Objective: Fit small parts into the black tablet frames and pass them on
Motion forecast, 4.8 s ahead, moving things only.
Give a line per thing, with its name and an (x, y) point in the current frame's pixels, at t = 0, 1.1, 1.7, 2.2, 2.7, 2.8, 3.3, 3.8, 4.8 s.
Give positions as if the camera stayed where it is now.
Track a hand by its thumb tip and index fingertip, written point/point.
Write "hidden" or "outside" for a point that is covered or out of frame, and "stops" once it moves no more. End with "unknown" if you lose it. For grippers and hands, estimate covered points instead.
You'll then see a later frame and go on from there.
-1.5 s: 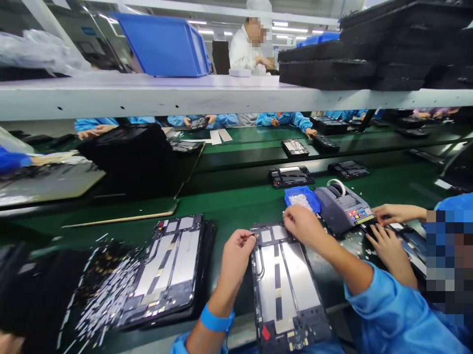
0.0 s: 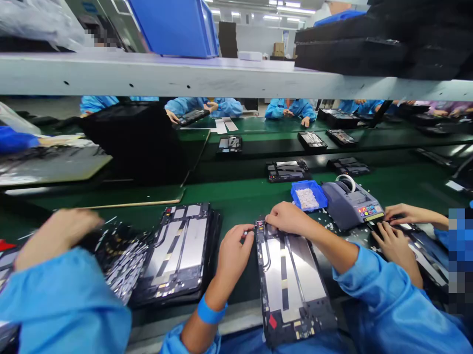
black tablet frame with red sticker: (291, 280) (293, 280) (293, 276) (291, 267) (300, 276) (300, 276) (297, 277) stops
left hand: (249, 233)/(254, 229) (249, 234)/(261, 226) (263, 221)/(258, 224) (266, 218)/(257, 221) (269, 229)/(263, 225) (291, 234)/(286, 227) (257, 225)/(256, 229) (258, 232)/(261, 236) (259, 224)/(259, 227)
right hand: (268, 219)/(273, 229) (273, 229)/(263, 228) (304, 219)/(293, 212) unknown

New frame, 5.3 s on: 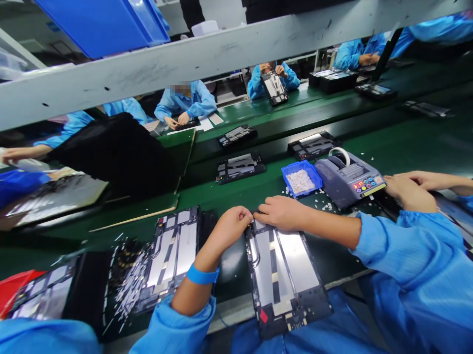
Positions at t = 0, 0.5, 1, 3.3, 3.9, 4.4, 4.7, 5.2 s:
black tablet frame with red sticker: (285, 273) (284, 275) (284, 274) (166, 250) stops
black tablet frame with silver panel: (240, 166) (240, 166) (240, 166) (221, 182) (284, 274) (286, 271) (286, 271) (286, 276)
left hand: (250, 217)/(250, 223) (250, 217)/(248, 216) (252, 219)/(248, 212) (209, 236)/(217, 219) (251, 264)/(250, 240) (239, 232)/(247, 217) (243, 223)/(252, 221) (247, 232)/(245, 224)
right hand: (265, 220)/(260, 218) (266, 220)/(260, 219) (266, 220)/(259, 218) (248, 204)/(251, 200) (307, 251)/(302, 231) (307, 228)/(301, 216) (285, 221)/(277, 216) (252, 222)/(246, 225)

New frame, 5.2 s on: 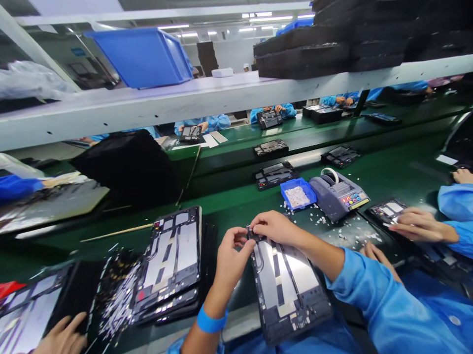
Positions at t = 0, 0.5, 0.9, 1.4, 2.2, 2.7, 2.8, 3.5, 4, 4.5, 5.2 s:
black tablet frame with silver panel: (287, 280) (286, 280) (288, 280) (288, 280) (286, 277) (289, 280) (290, 280) (286, 276) (286, 278) (289, 276) (275, 274)
left hand: (251, 238)/(249, 231) (253, 234)/(254, 235) (251, 237)/(250, 239) (251, 239)/(248, 239) (246, 235)/(239, 230) (251, 238)/(242, 230) (252, 239)/(243, 230) (235, 236)/(232, 229) (243, 240)/(251, 230) (240, 244)/(252, 233) (254, 226)/(248, 228)
right hand: (255, 230)/(250, 232) (257, 232)/(253, 233) (256, 234)/(252, 236) (257, 233)/(252, 235) (276, 216)/(274, 219) (258, 236)/(256, 239) (258, 236)/(257, 240) (273, 212)/(273, 218) (255, 226)/(260, 234) (259, 227)/(256, 229) (306, 207)/(302, 204)

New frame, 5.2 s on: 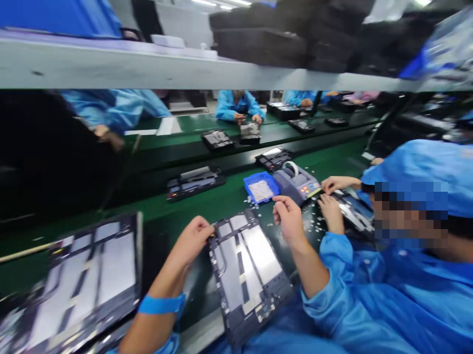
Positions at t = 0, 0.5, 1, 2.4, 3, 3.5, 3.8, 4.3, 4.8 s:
black tablet frame with silver panel: (248, 270) (254, 266) (255, 263) (260, 272) (259, 277) (259, 278) (258, 279) (260, 275) (258, 273)
left hand: (224, 224)/(218, 226) (226, 222)/(220, 224) (225, 223)/(218, 222) (219, 238)/(221, 242) (225, 224)/(225, 229) (223, 223)/(224, 228) (223, 224)/(224, 228) (225, 227)/(221, 219) (217, 240)/(210, 228)
right hand: (278, 200)/(274, 197) (328, 195)/(325, 194) (323, 196)/(325, 203) (238, 225)/(230, 223) (239, 225)/(233, 225) (238, 225)/(234, 225) (237, 226)/(233, 225) (240, 225)/(232, 224) (250, 213)/(245, 212)

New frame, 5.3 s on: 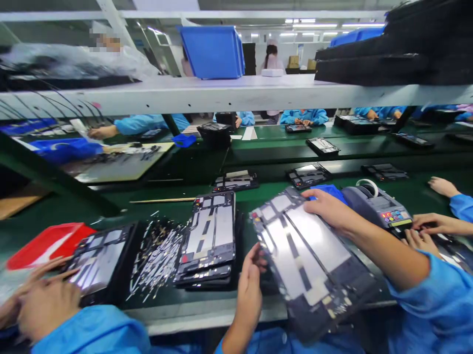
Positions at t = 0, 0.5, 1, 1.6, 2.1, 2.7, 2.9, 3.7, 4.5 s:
black tablet frame with silver panel: (310, 258) (206, 229) stops
black tablet frame with silver panel: (236, 181) (234, 180) (237, 179) (291, 222) (306, 259) (313, 273) (312, 272) (315, 275) (314, 278)
left hand: (262, 259)/(260, 247) (244, 273)/(248, 265) (246, 276)/(249, 266) (282, 216)/(282, 213) unknown
right hand: (301, 209)/(298, 199) (238, 190)/(243, 190) (250, 168)/(251, 171) (354, 242)/(339, 225) (335, 250)/(326, 232) (337, 231)/(332, 216) (322, 221)/(316, 207) (297, 221)/(293, 221) (296, 222)/(296, 225)

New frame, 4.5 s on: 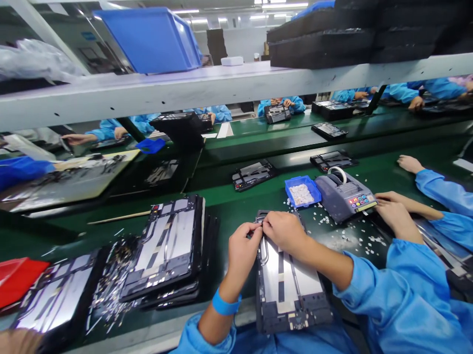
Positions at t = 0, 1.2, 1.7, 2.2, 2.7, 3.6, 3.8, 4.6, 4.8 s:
black tablet frame with silver panel: (290, 275) (291, 274) (267, 232) (275, 245) (285, 277) (286, 272) stops
left hand: (260, 229)/(264, 228) (257, 226)/(258, 227) (262, 233)/(262, 227) (263, 234)/(264, 230) (255, 228)/(255, 230) (253, 230)/(255, 231) (245, 227)/(249, 224) (249, 230)/(257, 224) (251, 232)/(260, 223)
right hand: (266, 223)/(267, 226) (276, 207)/(274, 212) unknown

